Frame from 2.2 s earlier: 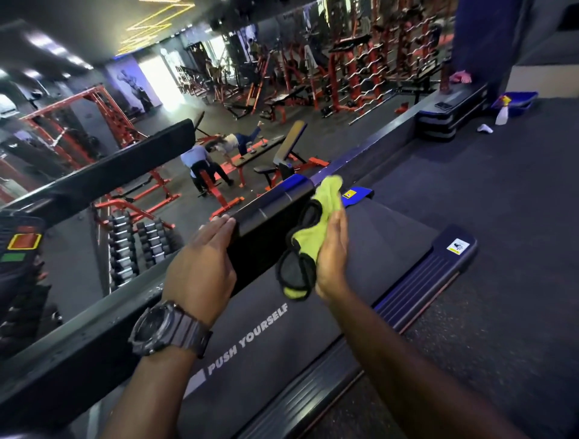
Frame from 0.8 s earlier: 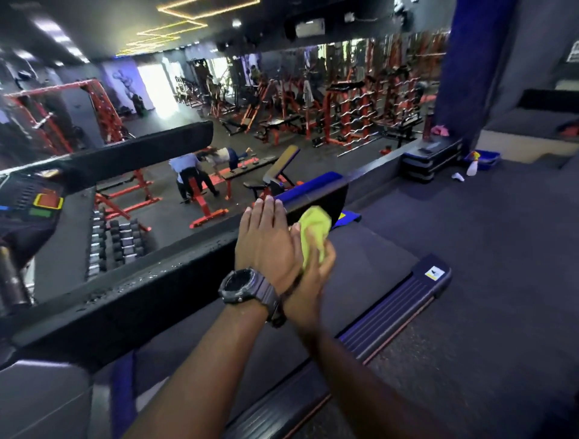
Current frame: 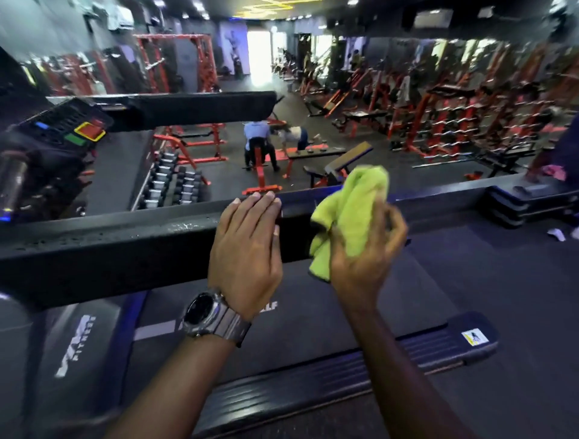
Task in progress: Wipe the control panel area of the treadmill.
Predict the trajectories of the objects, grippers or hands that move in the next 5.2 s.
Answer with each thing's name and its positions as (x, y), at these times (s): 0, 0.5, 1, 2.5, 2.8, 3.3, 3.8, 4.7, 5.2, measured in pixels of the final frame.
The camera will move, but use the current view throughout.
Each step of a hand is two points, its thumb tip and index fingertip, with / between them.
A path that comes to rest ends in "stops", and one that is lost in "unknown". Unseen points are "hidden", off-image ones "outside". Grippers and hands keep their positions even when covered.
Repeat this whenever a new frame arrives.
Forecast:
yellow-green cleaning cloth: (348, 220) (288, 242) (322, 222) (272, 235) (277, 242) (248, 264) (286, 246) (269, 210) (214, 204)
left hand: (272, 228)/(273, 202) (187, 242)/(177, 205) (190, 243)/(177, 210) (179, 251)/(188, 208) (172, 255)/(190, 209) (162, 253)/(173, 210) (160, 255)/(173, 210) (148, 253)/(147, 216) (138, 257)/(130, 219)
right hand: (329, 234)/(366, 198) (287, 257)/(316, 218) (309, 235)/(349, 198) (257, 267)/(264, 223) (266, 259)/(288, 211) (254, 289)/(238, 252) (287, 258)/(295, 212) (256, 187)/(270, 156) (197, 196)/(218, 165)

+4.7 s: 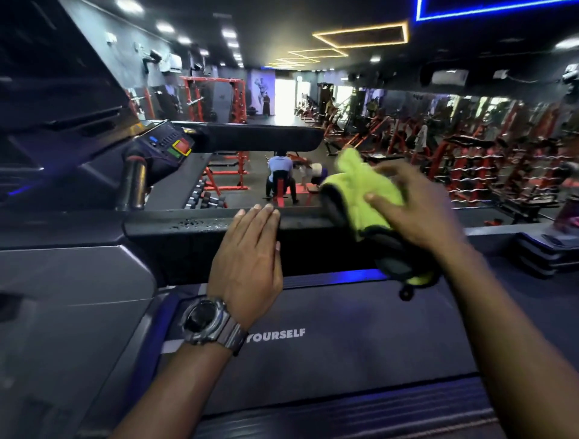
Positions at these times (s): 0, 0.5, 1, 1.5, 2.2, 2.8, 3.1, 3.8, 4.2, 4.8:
yellow-green cleaning cloth: (371, 215) (324, 207) (287, 217) (358, 206) (305, 224) (282, 237) (277, 229) (246, 229) (236, 268) (215, 254)
left hand: (271, 242)/(269, 212) (265, 243)/(256, 212) (256, 247)/(254, 214) (240, 241)/(233, 211) (232, 251)/(237, 212) (230, 250)/(237, 212) (227, 253)/(236, 211) (170, 263)/(179, 215) (171, 264)/(179, 216) (133, 266)/(140, 214)
right hand: (365, 194)/(375, 171) (315, 198)/(330, 175) (298, 211)/(306, 181) (353, 192)/(370, 169) (294, 258)/(308, 221) (278, 264)/(284, 224) (272, 258)/(276, 217) (246, 271)/(237, 233) (237, 287)/(216, 260) (225, 282)/(196, 253)

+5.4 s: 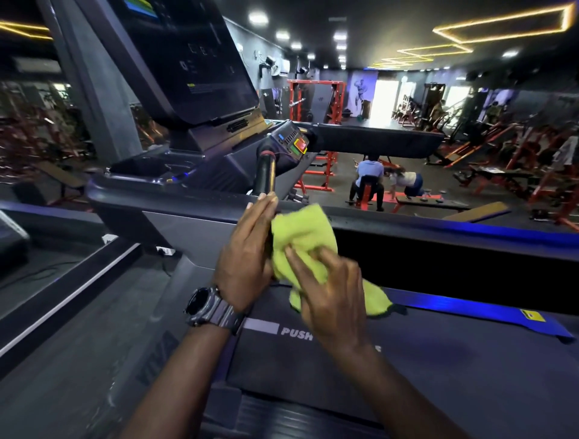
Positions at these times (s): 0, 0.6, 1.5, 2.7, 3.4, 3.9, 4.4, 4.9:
yellow-green cleaning cloth: (309, 253) (297, 244) (355, 247) (386, 219) (366, 223) (372, 206) (328, 217) (333, 198)
left hand: (267, 239)/(272, 198) (259, 238)/(259, 205) (278, 226)/(275, 200) (286, 201)/(295, 202) (269, 186)/(281, 192) (272, 176)/(282, 175) (238, 165)/(269, 165) (223, 156)/(262, 156)
right hand: (316, 287)/(292, 256) (306, 277)/(283, 249) (355, 274)/(354, 239) (370, 205)/(373, 178) (365, 203)/(376, 181) (362, 192)/(376, 175) (334, 206)/(343, 180) (318, 187)/(334, 170)

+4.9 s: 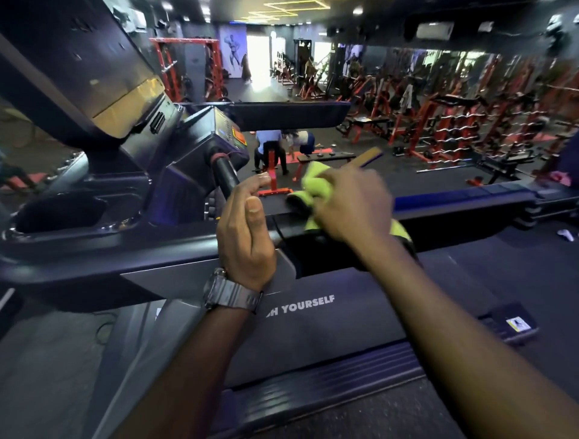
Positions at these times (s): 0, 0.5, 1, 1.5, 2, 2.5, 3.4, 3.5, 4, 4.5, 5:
yellow-green cleaning cloth: (330, 201) (304, 218) (342, 203) (331, 243) (341, 221) (331, 274) (328, 292) (319, 308) (379, 285) (321, 304) (431, 276)
left hand: (244, 194)/(265, 178) (254, 196)/(269, 178) (281, 199)/(286, 183) (297, 264)/(290, 253) (298, 265)/(285, 252) (289, 260)/(302, 223) (343, 240)/(357, 211) (350, 238)/(361, 210) (395, 239)/(394, 205) (415, 228)/(411, 201) (430, 236)/(431, 201)
right hand: (315, 193)/(322, 172) (303, 226)/(302, 195) (334, 215)/(343, 184) (337, 264)/(339, 236) (321, 246)/(339, 214) (339, 282)/(366, 262) (346, 276)/(325, 266) (357, 275)/(344, 273) (382, 266)/(359, 257) (382, 276)/(364, 264) (448, 244)/(420, 240)

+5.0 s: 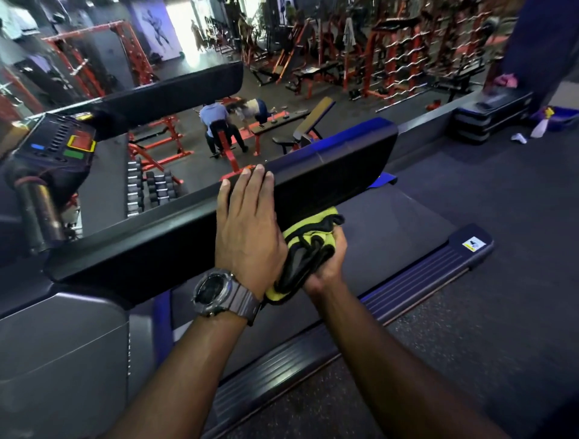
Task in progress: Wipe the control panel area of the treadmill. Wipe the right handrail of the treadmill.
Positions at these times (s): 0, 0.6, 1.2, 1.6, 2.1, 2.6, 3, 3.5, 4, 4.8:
yellow-green cleaning cloth: (305, 252) (320, 245) (350, 245) (397, 172) (390, 119) (398, 107) (397, 101) (361, 120) (321, 123) (293, 138)
left hand: (268, 216)/(264, 172) (294, 200)/(285, 163) (337, 176)/(326, 143) (355, 169)/(332, 145) (392, 128)/(366, 128) (387, 121)/(364, 126) (395, 128)/(375, 130) (379, 121)/(372, 127) (373, 126)/(362, 134) (367, 126)/(372, 139)
right hand: (311, 212)/(291, 213) (329, 213)/(308, 210) (348, 205)/(326, 206) (397, 138)/(382, 126) (390, 115)/(388, 95) (403, 112)/(389, 89) (404, 96)/(385, 96) (365, 106)/(354, 124) (338, 123)/(336, 132) (294, 135)/(304, 141)

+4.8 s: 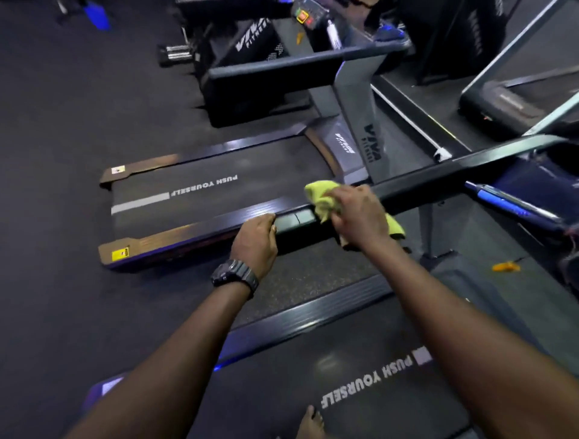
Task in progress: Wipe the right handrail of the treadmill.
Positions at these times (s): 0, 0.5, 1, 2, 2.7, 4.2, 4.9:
yellow-green cleaning cloth: (335, 206) (338, 203) (346, 197) (315, 229) (293, 243) (331, 237) (350, 224)
left hand: (271, 229)/(272, 220) (274, 225)/(271, 220) (273, 226)/(272, 214) (253, 231)/(270, 227) (238, 250)/(260, 216) (298, 256)/(288, 223) (332, 244)/(317, 214)
right hand: (333, 213)/(327, 200) (313, 215)/(309, 205) (333, 209)/(324, 187) (301, 237)/(303, 218) (281, 259)/(273, 252) (322, 242)/(326, 227) (337, 237)/(347, 215)

